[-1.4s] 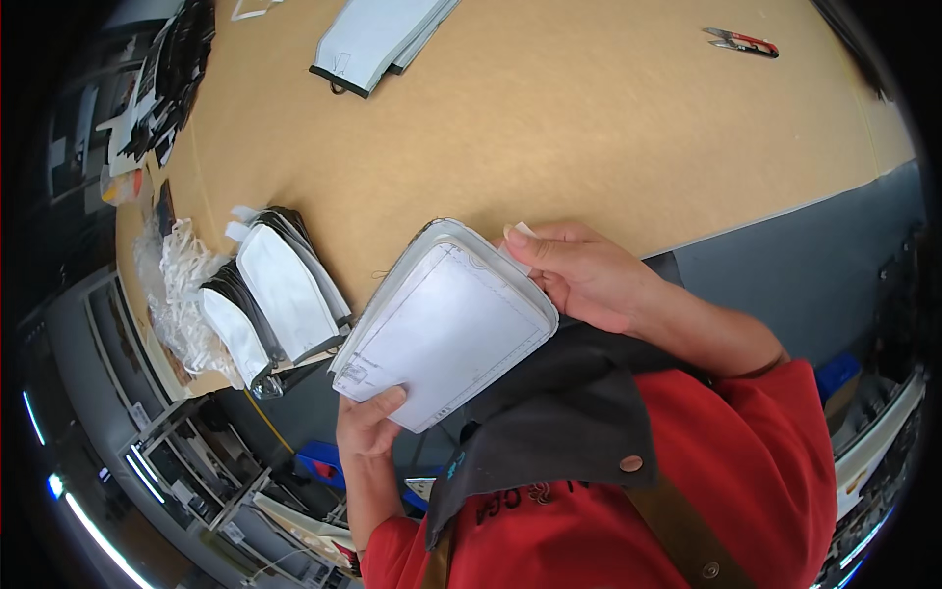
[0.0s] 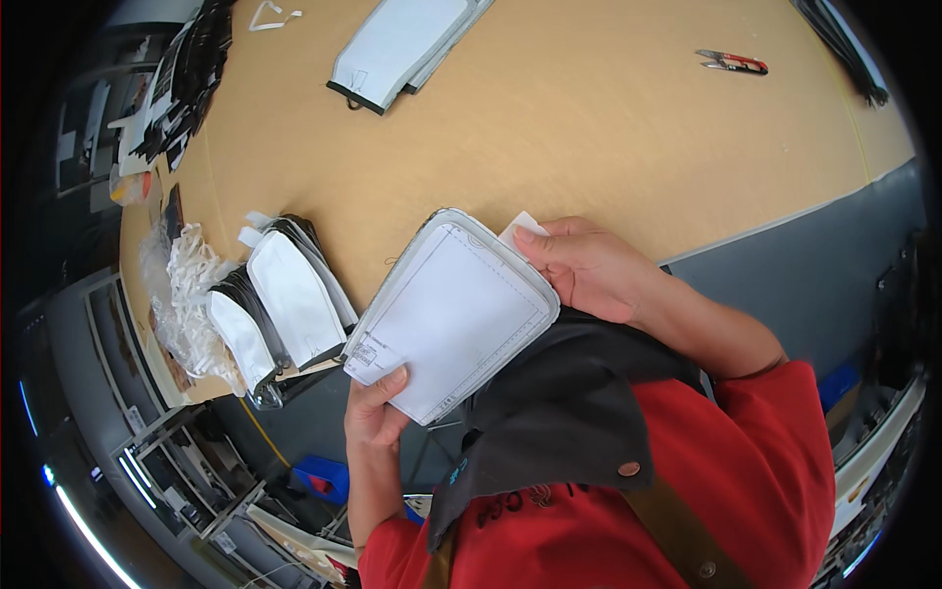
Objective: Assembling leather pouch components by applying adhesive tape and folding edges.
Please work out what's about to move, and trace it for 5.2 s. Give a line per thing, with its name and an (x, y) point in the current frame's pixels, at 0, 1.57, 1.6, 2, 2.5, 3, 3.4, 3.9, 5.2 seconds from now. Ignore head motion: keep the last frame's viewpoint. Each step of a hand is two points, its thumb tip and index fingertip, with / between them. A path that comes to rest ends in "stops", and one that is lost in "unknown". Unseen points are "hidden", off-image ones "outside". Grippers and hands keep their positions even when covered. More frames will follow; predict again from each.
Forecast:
white-lined leather pouch assembly with metal ring: (449, 317) (459, 309) (461, 307) (459, 296) (454, 326) (447, 341) (456, 344) (450, 326) (486, 291)
left hand: (403, 373)/(395, 324) (437, 375)/(415, 326) (437, 374)/(415, 325) (434, 359)/(410, 311) (435, 363)/(429, 318) (411, 354)/(409, 313) (431, 363)/(427, 316) (410, 303)/(378, 223) (413, 296)/(432, 265)
right hand: (519, 225)/(489, 258) (517, 272)/(508, 220) (515, 271)/(506, 220) (535, 274)/(528, 223) (497, 287)/(428, 191) (482, 320)/(480, 293) (477, 359)/(422, 288) (463, 305)/(443, 269) (501, 247)/(482, 208)

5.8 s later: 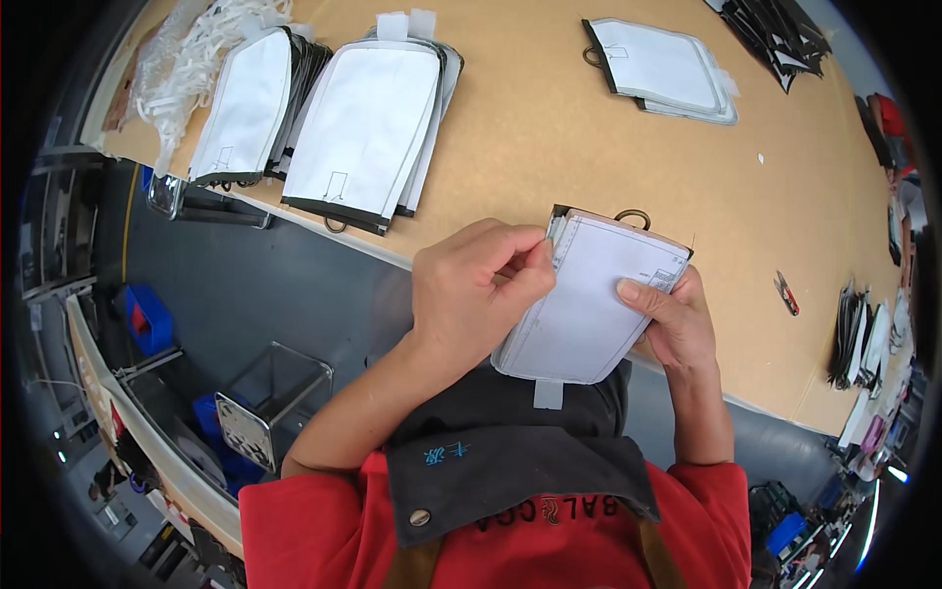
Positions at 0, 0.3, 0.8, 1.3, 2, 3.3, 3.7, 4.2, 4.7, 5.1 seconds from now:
white-lined leather pouch assembly with metal ring: (590, 299) (588, 294) (582, 288) (585, 276) (588, 272) (549, 269) (550, 266) (577, 290) (577, 287) (562, 273)
left hand: (541, 253)/(537, 240) (539, 265)/(536, 245) (538, 269)/(533, 249) (537, 253)/(535, 222) (548, 238)/(546, 192) (516, 269)/(513, 232) (517, 270)/(512, 237) (541, 288)/(537, 252) (553, 292)/(548, 255) (527, 265)/(523, 233)

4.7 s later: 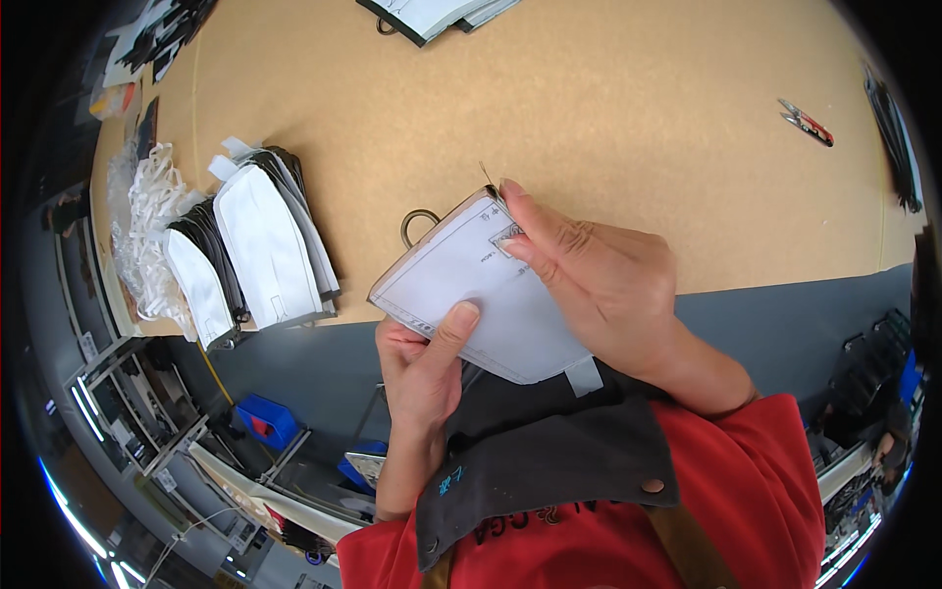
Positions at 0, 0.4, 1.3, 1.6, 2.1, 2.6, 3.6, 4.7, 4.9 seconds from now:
white-lined leather pouch assembly with metal ring: (486, 292) (470, 281) (461, 286) (462, 284) (453, 275) (534, 206) (530, 175) (575, 37) (401, 146)
left hand: (468, 306)/(458, 263) (431, 295)/(427, 254) (418, 296)/(404, 252) (404, 289)/(397, 243) (392, 276)/(385, 229) (496, 236)/(496, 180) (449, 228)/(401, 183) (541, 168)/(525, 113) (352, 214)/(339, 167)
right hand: (517, 250)/(511, 192) (513, 260)/(502, 191) (538, 286)/(535, 234) (532, 283)/(522, 223) (553, 274)/(542, 224) (567, 196)/(555, 150) (584, 172)/(574, 125) (674, 51)/(612, 7) (837, 148)/(721, 37)

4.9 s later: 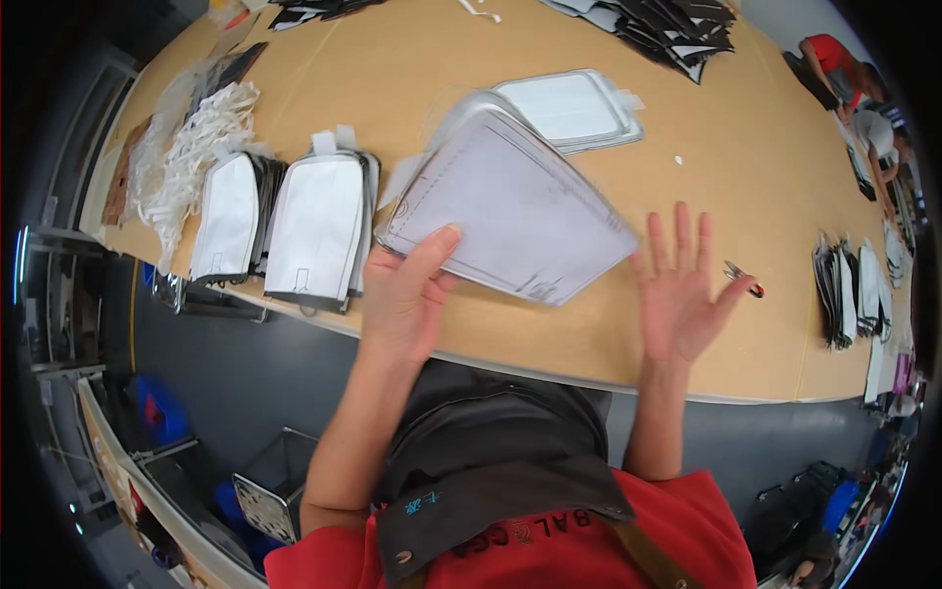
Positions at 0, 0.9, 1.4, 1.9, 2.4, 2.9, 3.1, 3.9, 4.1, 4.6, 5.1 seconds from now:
white-lined leather pouch assembly with metal ring: (500, 206) (507, 320) (501, 329) (488, 329) (500, 334) (506, 336) (507, 336) (500, 333) (504, 337) (506, 348) (483, 358)
left hand: (453, 228)/(447, 197) (462, 294)/(450, 244) (464, 292)/(464, 250) (461, 295)/(462, 253) (464, 297)/(440, 247) (472, 301)/(441, 271) (474, 301)/(446, 265) (457, 296)/(429, 243) (458, 297)/(434, 244) (458, 305)/(439, 262) (429, 325)/(434, 301)
right hand: (746, 272)/(693, 208) (537, 329)/(536, 297) (537, 335)/(531, 302) unknown

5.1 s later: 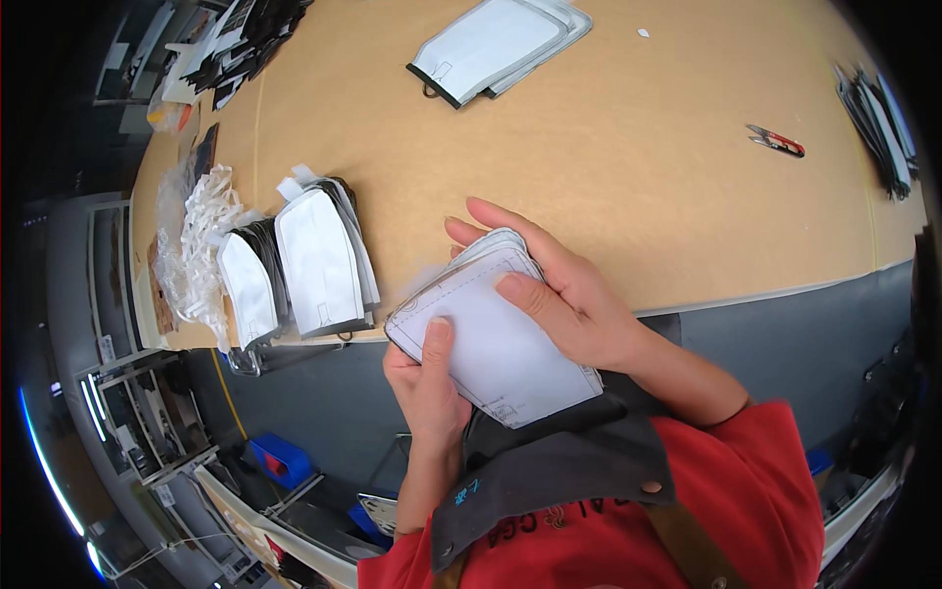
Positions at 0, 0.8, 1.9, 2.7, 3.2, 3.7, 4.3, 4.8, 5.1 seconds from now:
white-lined leather pouch assembly with metal ring: (493, 333) (493, 330) (502, 346) (478, 349) (480, 379) (502, 362) (511, 352) stops
left hand: (431, 318)/(438, 289) (441, 317)/(450, 290) (447, 328)/(457, 302) (407, 350)/(374, 306) (462, 364)/(446, 338) (494, 352)/(475, 343) (499, 346)/(471, 324) (502, 341)/(479, 318) (505, 350)/(492, 327)
right hand: (502, 281)/(472, 210) (498, 274)/(468, 247) (505, 291)/(470, 251) (513, 338)/(495, 287) (503, 378)/(486, 330) (544, 347)/(523, 307) (543, 326)/(535, 311) (544, 313)/(535, 312) (548, 316)/(553, 313)

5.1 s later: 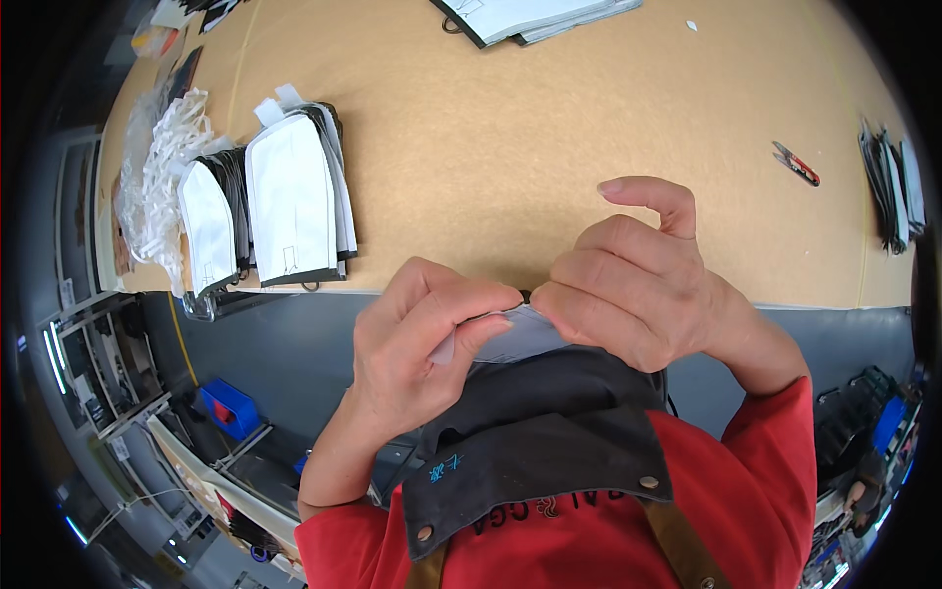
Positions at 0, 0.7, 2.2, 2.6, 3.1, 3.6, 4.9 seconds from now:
left hand: (509, 324)/(500, 297) (486, 321)/(482, 306) (484, 324)/(471, 310) (491, 326)/(478, 308) (488, 326)/(478, 309) (489, 325)/(482, 306) (495, 334)/(488, 320)
right hand: (566, 293)/(575, 291) (551, 314)/(538, 289) (534, 322)/(531, 309) (528, 313)/(541, 311) (539, 313)/(550, 306) (530, 316)/(540, 303) (541, 320)/(548, 319)

